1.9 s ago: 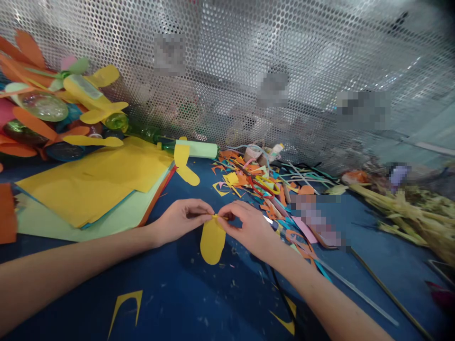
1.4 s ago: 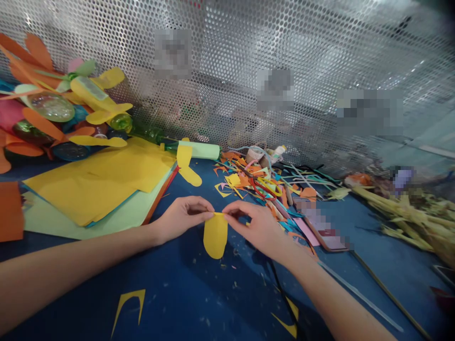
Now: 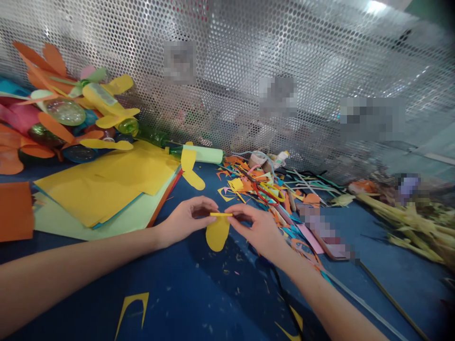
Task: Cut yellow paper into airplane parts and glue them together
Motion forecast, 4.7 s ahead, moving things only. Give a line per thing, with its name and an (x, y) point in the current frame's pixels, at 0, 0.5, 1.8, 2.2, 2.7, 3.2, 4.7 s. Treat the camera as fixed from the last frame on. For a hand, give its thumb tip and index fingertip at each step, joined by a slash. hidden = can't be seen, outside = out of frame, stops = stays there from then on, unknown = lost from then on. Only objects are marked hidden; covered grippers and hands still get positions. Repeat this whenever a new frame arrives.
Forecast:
yellow rounded paper wing: (218, 232) (217, 256) (214, 232) (218, 232) (186, 206) (180, 200) (180, 200)
yellow rounded paper wing: (194, 181) (194, 181) (194, 181) (194, 181) (194, 181) (190, 180) (222, 254)
dark blue hot glue gun: (268, 254) (268, 254) (268, 254) (268, 254) (268, 254) (268, 254) (268, 228)
left hand: (216, 218)/(219, 212) (222, 227)/(226, 228) (216, 212)/(217, 211) (215, 209)/(219, 209) (214, 287)/(202, 276) (217, 284)/(205, 278) (226, 281)/(228, 259)
right hand: (230, 218)/(225, 215) (229, 227)/(218, 227) (232, 222)/(226, 220) (235, 218)/(229, 216) (199, 194)/(197, 192) (202, 189)/(201, 191) (267, 240)/(278, 250)

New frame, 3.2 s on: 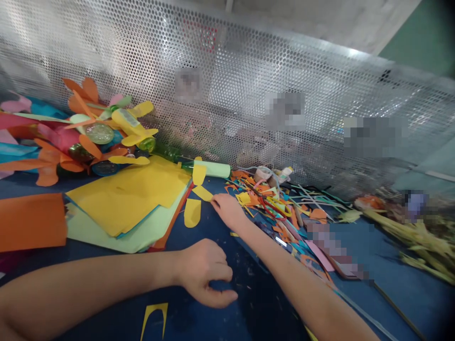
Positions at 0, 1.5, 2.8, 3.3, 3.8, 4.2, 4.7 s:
yellow rounded paper wing: (203, 193) (237, 266) (241, 273) stops
dark blue hot glue gun: (277, 241) (279, 243) (284, 237) (268, 249) (267, 248) (267, 248) (271, 249)
left hand: (235, 295)/(222, 288) (242, 294)/(242, 272) (244, 310)/(242, 275) stops
right hand: (213, 202)/(212, 204) (277, 255)/(288, 265) (272, 247)/(273, 256) (261, 262)/(264, 279) (260, 260)/(267, 281) (260, 262)/(267, 282) (262, 262)/(261, 269)

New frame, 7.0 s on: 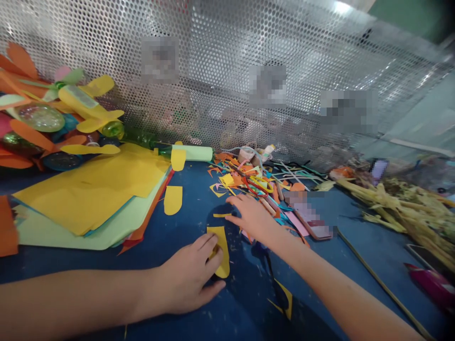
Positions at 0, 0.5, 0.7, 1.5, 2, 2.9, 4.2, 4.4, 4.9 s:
thin yellow paper strip: (222, 215) (225, 201) (243, 165) hidden hidden hidden hidden hidden hidden
small angular yellow paper offcut: (218, 190) (218, 190) (218, 190) (218, 190) (217, 190) (211, 229) stops
right hand: (228, 217)/(225, 204) (234, 195)/(230, 196) (250, 169)/(245, 168) (230, 179)/(230, 171) (233, 189)/(233, 192) (216, 228)/(217, 230) (216, 230)/(216, 233) (216, 229)/(215, 232) (220, 227)/(220, 226)

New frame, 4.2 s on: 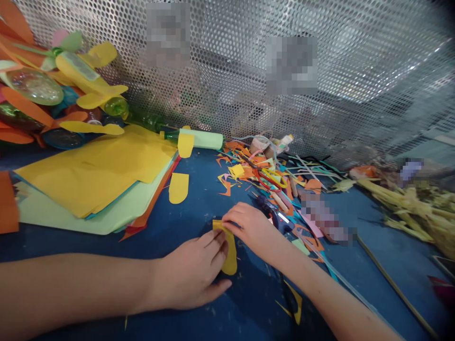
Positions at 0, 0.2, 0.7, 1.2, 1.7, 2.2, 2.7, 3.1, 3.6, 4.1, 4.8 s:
yellow rounded paper wing: (228, 250) (229, 250) (229, 250) (227, 251) (227, 249) (226, 249) (224, 249) (224, 249) (224, 240) (215, 233) (216, 237)
left hand: (230, 284)/(229, 247) (231, 282)/(229, 246) (231, 281)/(230, 247) (225, 243)/(229, 233) (218, 228)/(222, 217) (220, 227)/(223, 224) (219, 224)/(223, 227) (217, 228)/(219, 229) (218, 217)/(222, 218) (215, 210)/(219, 208) (216, 213)/(220, 213)
right hand: (223, 224)/(223, 227) (224, 222)/(223, 226) (228, 221)/(228, 220) (233, 222)/(229, 220) (233, 225)/(231, 223) (231, 224)/(230, 222) (230, 225)/(226, 225) (231, 225)/(225, 227) (232, 218)/(228, 219) (230, 213)/(228, 209) (228, 215)/(224, 215)

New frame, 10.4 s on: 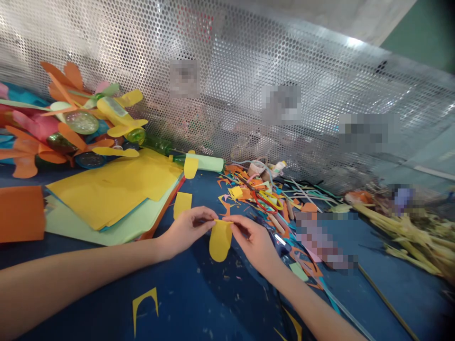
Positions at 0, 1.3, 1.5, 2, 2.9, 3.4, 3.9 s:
yellow rounded paper wing: (182, 204) (182, 204) (182, 204) (182, 204) (216, 215) (227, 238) (230, 250)
yellow rounded paper wing: (220, 241) (215, 237) (214, 234) (223, 236) (220, 253) (228, 237) (230, 250)
left hand: (216, 223)/(218, 222) (219, 222)/(217, 223) (217, 219)/(216, 220) (216, 220)/(215, 223) (209, 203)/(207, 204) (222, 221)/(224, 218) (222, 227)/(224, 224)
right hand: (233, 226)/(223, 221) (227, 229)/(226, 229) (229, 228)/(227, 228) (235, 223)/(232, 221) (227, 231)/(223, 229) (235, 221)/(231, 214) (232, 224)/(231, 222)

